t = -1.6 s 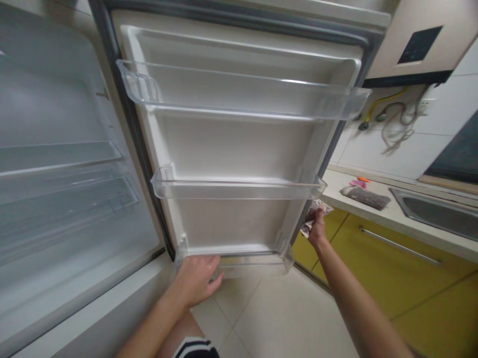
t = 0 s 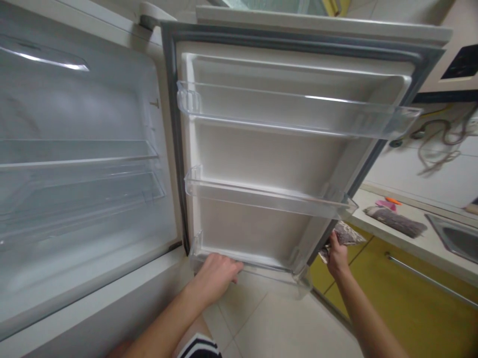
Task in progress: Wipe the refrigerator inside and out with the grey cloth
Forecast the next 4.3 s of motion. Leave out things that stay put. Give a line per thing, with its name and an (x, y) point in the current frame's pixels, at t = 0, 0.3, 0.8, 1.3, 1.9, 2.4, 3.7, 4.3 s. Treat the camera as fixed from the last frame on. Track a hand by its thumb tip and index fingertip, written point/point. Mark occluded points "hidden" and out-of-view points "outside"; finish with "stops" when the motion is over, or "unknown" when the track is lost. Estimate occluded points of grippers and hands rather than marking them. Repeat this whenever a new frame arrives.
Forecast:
clear plastic door bin: (250, 275) (256, 263) (253, 267) (251, 268) (251, 263) (254, 270) (250, 282) (249, 278)
left hand: (233, 278)/(235, 279) (236, 265)/(239, 269) (237, 265)/(239, 268) (236, 268)/(237, 269) (240, 267)/(238, 268) (238, 270)/(236, 271) (240, 289)/(235, 284) (242, 282)/(238, 281)

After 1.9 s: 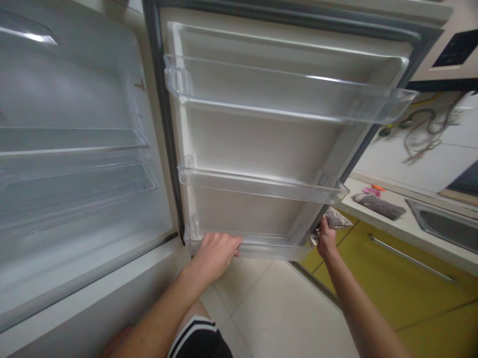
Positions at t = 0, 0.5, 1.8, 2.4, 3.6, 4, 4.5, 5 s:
white refrigerator door: (265, 147) (269, 147) (269, 149) (266, 149) (261, 147) (262, 148) (261, 148) (254, 147)
clear plastic door bin: (246, 248) (249, 254) (245, 265) (244, 262) (243, 250) (243, 252) (243, 257) (240, 256)
left hand: (236, 252)/(234, 252) (234, 255)/(232, 256) (236, 271)/(232, 268) (238, 265)/(234, 265) (238, 254)/(237, 255) (239, 256)/(236, 256) (238, 260)/(236, 261) (237, 259)/(235, 261)

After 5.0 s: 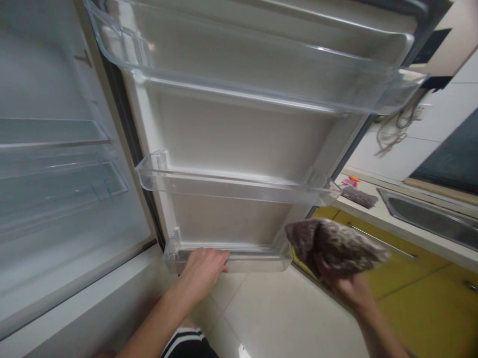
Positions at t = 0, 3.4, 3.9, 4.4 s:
white refrigerator door: (239, 141) (261, 148) (244, 145) (245, 145)
clear plastic door bin: (228, 261) (226, 268) (230, 272) (230, 276)
left hand: (224, 265)/(223, 267) (228, 273)/(220, 247) (268, 288)/(263, 285) (210, 277)/(204, 260)

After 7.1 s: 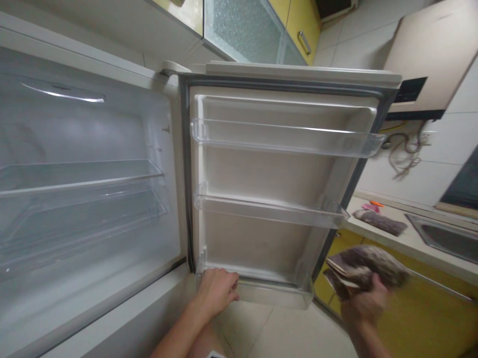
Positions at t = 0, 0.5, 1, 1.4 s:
grey patterned cloth: (364, 270) (373, 126) (225, 70) (103, 208)
white refrigerator door: (273, 184) (264, 180) (271, 185) (280, 195)
left hand: (236, 297)/(233, 289) (238, 290)/(238, 287) (241, 287)/(238, 276) (171, 306)/(183, 279)
right hand: (356, 267)/(345, 254) (385, 122)/(365, 113) (193, 50)/(212, 83) (33, 252)/(66, 230)

